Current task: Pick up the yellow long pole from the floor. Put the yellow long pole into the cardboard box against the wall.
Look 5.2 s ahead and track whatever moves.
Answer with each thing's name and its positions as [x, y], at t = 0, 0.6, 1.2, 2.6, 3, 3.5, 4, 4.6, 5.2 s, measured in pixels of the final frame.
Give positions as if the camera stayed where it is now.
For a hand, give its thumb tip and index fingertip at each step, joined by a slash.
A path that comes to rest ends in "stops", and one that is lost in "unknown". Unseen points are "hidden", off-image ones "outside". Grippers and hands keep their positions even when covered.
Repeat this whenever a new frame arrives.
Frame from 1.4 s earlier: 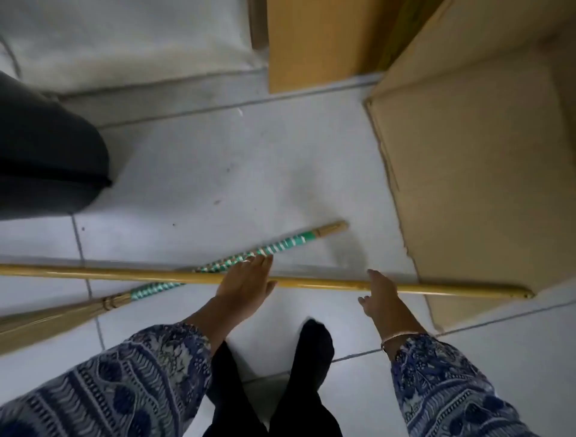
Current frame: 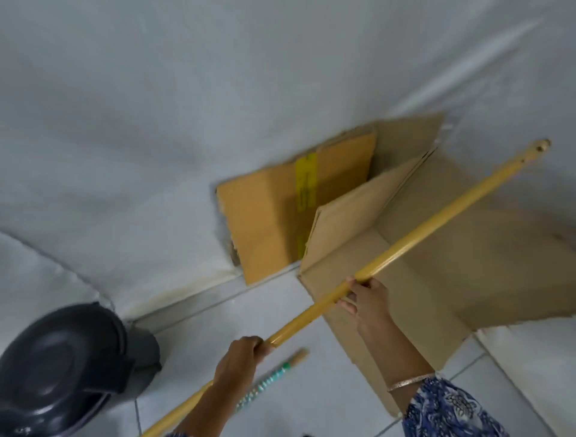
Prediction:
yellow-handled mop with blue head: [284, 334] hidden hidden outside outside outside outside outside outside
left hand: [271, 343]/[263, 362] [357, 38]/[360, 153] unknown

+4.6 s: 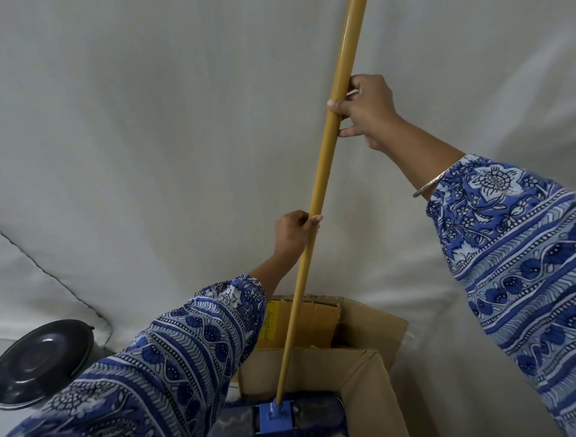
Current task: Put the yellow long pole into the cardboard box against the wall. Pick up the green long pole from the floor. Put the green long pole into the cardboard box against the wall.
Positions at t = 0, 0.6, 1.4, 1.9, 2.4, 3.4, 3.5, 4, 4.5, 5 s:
yellow-handled mop with blue head: [317, 203] [311, 200] [307, 218] [203, 425] stops
straw broom with green striped handle: hidden hidden hidden outside outside outside outside [95, 414] [193, 388] [332, 388]
left hand: [320, 214]/[316, 224] [313, 211]/[309, 224] [283, 214]/[274, 219] [60, 305]/[65, 312] [7, 396]/[2, 402] outside outside [96, 429]/[99, 423] [214, 402]/[213, 396] [336, 398]/[333, 393]
right hand: [328, 104]/[335, 93] [318, 116]/[323, 108] [317, 144]/[338, 140] [222, 246]/[244, 254] [154, 341]/[162, 352] outside outside [155, 376]/[152, 379] [251, 334]/[249, 339] [361, 331]/[364, 328]

